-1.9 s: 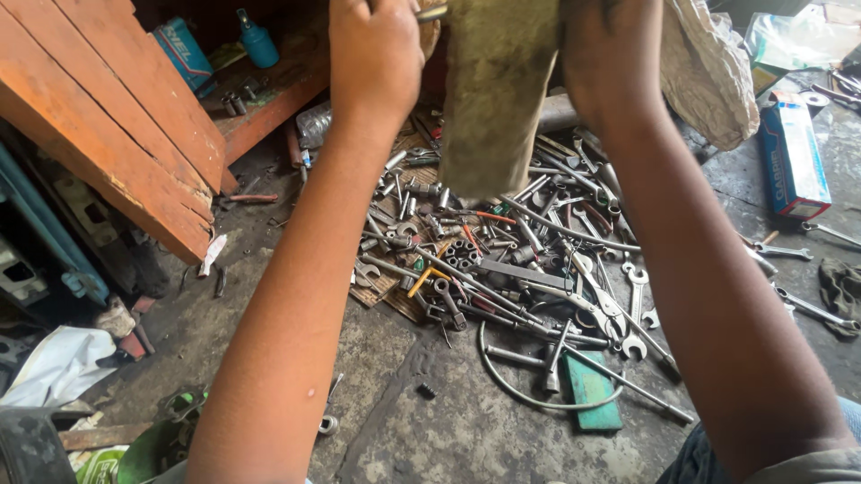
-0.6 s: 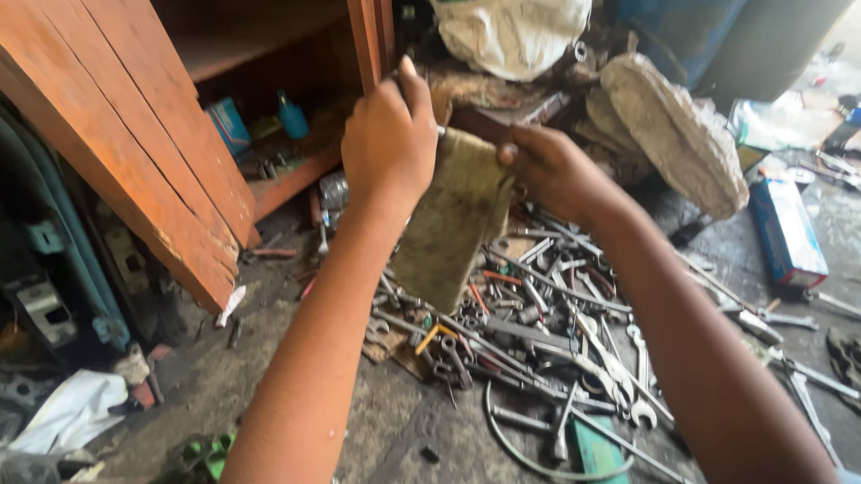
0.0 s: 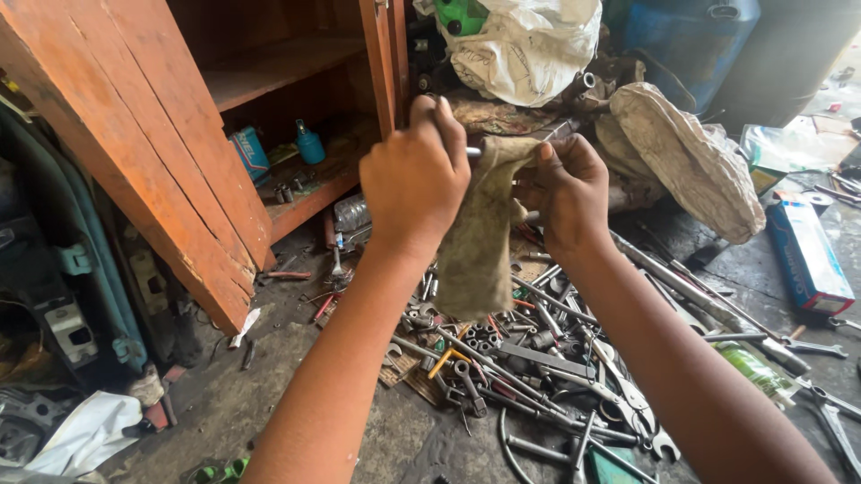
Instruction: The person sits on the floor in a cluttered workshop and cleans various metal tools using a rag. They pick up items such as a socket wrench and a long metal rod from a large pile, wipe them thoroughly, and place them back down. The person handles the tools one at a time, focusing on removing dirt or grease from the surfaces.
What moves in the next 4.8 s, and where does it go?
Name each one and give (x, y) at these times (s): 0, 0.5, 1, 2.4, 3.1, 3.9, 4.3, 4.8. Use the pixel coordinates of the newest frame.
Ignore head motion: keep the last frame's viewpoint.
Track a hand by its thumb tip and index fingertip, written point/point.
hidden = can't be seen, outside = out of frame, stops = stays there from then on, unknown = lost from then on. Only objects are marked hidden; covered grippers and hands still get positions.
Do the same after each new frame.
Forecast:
dirty olive rag: (482, 226) (565, 210) (534, 239) (491, 255) (521, 250) (521, 283) (495, 314) (530, 175)
steel engine valve: (474, 151) (474, 129) (471, 138) (464, 175) (535, 162) (486, 169) (424, 188) (492, 168)
left hand: (439, 104)/(435, 121) (405, 91)/(415, 111) (400, 97)/(413, 128) (433, 115)/(435, 137) (493, 120)/(531, 89) (490, 146)/(490, 181) (408, 124)/(422, 150) (480, 183)/(493, 160)
right hand: (543, 143)/(541, 152) (611, 152)/(589, 146) (585, 183)/(566, 170) (504, 210)/(518, 209) (542, 177)/(531, 173) (506, 185)/(486, 199) (491, 221)/(475, 225) (552, 151)/(533, 159)

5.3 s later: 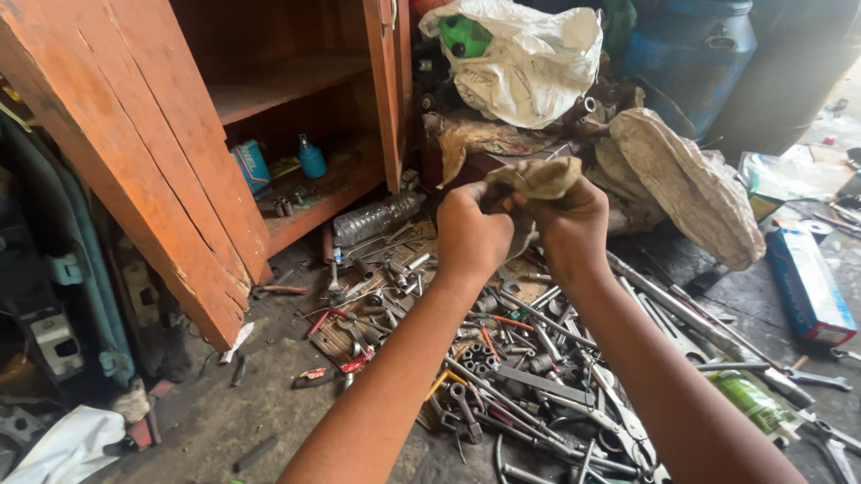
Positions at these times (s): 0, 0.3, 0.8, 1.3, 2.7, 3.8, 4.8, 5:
dirty olive rag: (535, 186) (555, 196) (592, 168) (496, 283) (531, 269) (529, 282) (497, 289) (484, 301)
steel engine valve: (506, 202) (516, 198) (500, 187) (501, 181) (536, 196) (534, 182) (464, 205) (470, 208)
left hand: (501, 214)/(506, 198) (515, 210)/(519, 201) (498, 196)/(503, 193) (500, 196)/(490, 190) (523, 201)/(538, 227) (529, 195)/(510, 211) (480, 197)/(483, 217) (489, 208)/(486, 221)
right hand: (520, 198)/(527, 180) (575, 172)/(586, 167) (633, 147)/(628, 127) (528, 202)/(521, 190) (562, 180)/(543, 196) (544, 195)/(550, 189) (514, 225)/(506, 241) (507, 233)/(495, 246)

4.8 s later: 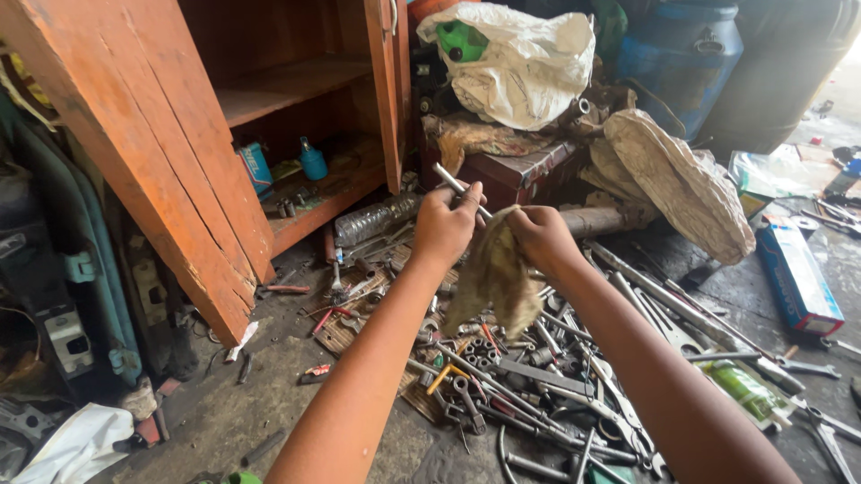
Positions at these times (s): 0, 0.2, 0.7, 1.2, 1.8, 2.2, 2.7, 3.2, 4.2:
dirty olive rag: (495, 276) (482, 288) (499, 297) (535, 259) (541, 262) (538, 257) (511, 251) (494, 274) (500, 249)
steel engine valve: (464, 192) (470, 196) (504, 206) (561, 182) (555, 181) (549, 177) (501, 183) (512, 172) (500, 177)
left hand: (480, 184)/(482, 205) (488, 195)/(485, 208) (521, 222)/(508, 207) (409, 126)/(373, 98) (364, 98)/(327, 93) (389, 53)/(361, 70) (525, 180)/(529, 189) (529, 178)/(530, 179) (506, 190)/(514, 194)
right hand: (512, 213)/(504, 229) (505, 221)/(493, 233) (530, 218)/(518, 229) (575, 209)/(563, 220) (577, 208)/(568, 219) (572, 206)/(562, 218) (540, 195)/(530, 199) (530, 194)/(511, 200) (517, 200)/(499, 202)

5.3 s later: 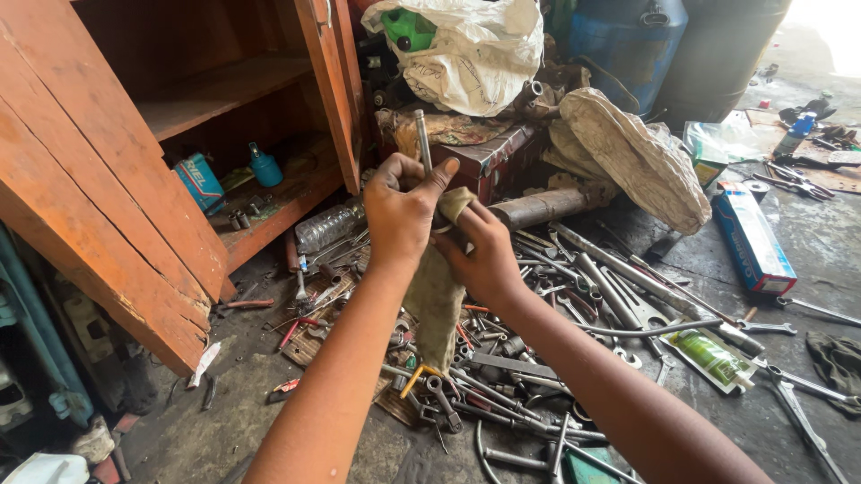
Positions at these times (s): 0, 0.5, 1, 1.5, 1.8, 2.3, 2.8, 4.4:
dirty olive rag: (439, 289) (443, 275) (426, 282) (433, 294) (422, 277) (415, 277) (416, 272) (453, 301)
steel engine valve: (426, 161) (424, 170) (409, 171) (363, 138) (369, 153) (377, 151) (360, 156) (479, 172)
left hand: (450, 160)/(430, 182) (432, 146)/(427, 150) (422, 141)/(400, 160) (367, 115)/(355, 150) (365, 123)/(359, 155) (355, 116)/(376, 119) (349, 112)/(339, 139) (471, 185)/(463, 185)
right hand: (437, 239)/(438, 210) (434, 238)/(421, 214) (436, 240)/(416, 223) (415, 240)/(414, 216) (416, 245)/(410, 225) (422, 228)/(412, 212) (420, 235)/(400, 222) (456, 216)/(445, 209)

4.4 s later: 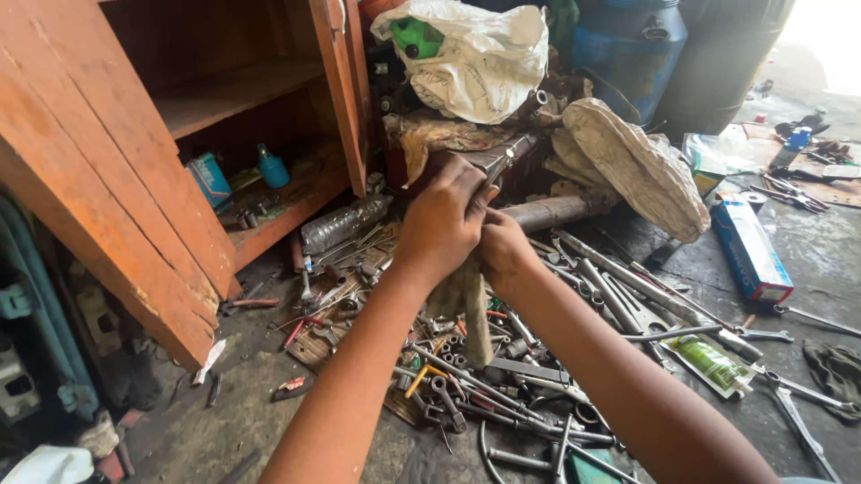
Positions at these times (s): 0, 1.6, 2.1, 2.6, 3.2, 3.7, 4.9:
dirty olive rag: (463, 302) (529, 427) (521, 453) (530, 448) (536, 430) (538, 429) (458, 344)
steel engine valve: (492, 176) hidden (386, 441) (429, 468) (395, 481) hidden outside
right hand: (467, 219)/(457, 212) (485, 404)/(488, 399) (524, 433)/(523, 428) (520, 412)/(527, 409) (538, 393)/(542, 394) (529, 393)/(535, 391) (475, 307)/(461, 299)

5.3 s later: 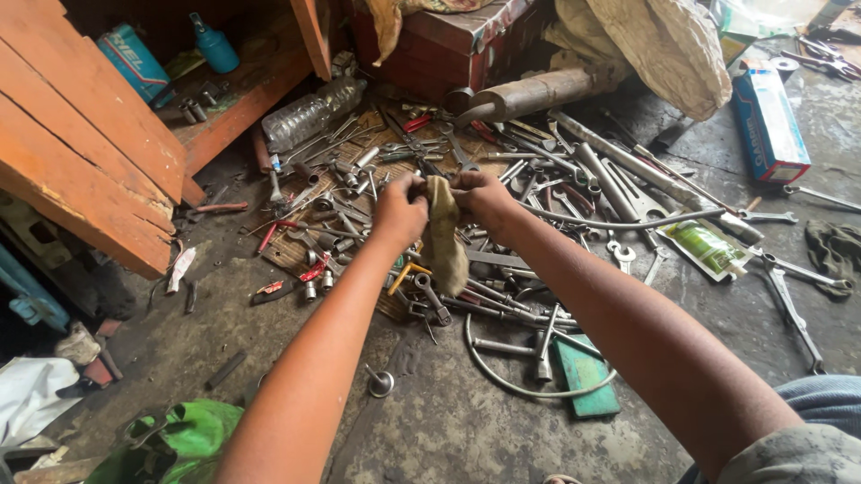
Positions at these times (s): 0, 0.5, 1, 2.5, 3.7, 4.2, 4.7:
dirty olive rag: (443, 235) (447, 244) (428, 236) (456, 249) (434, 257) (481, 337) (481, 337)
small shiny metal part: (418, 179) (416, 180) (416, 177) hidden (387, 181) (412, 185) hidden
left hand: (424, 196)/(425, 190) (423, 185)/(425, 184) (418, 196)/(421, 188) (445, 196)/(446, 187) (398, 180)/(405, 189) (406, 189)/(417, 192) (413, 280)/(403, 269)
right hand: (449, 196)/(443, 193) (444, 183)/(434, 189) (434, 188)/(433, 189) (460, 179)/(448, 181) (455, 211)/(453, 224) (440, 224)/(435, 192) (461, 177)/(461, 183)

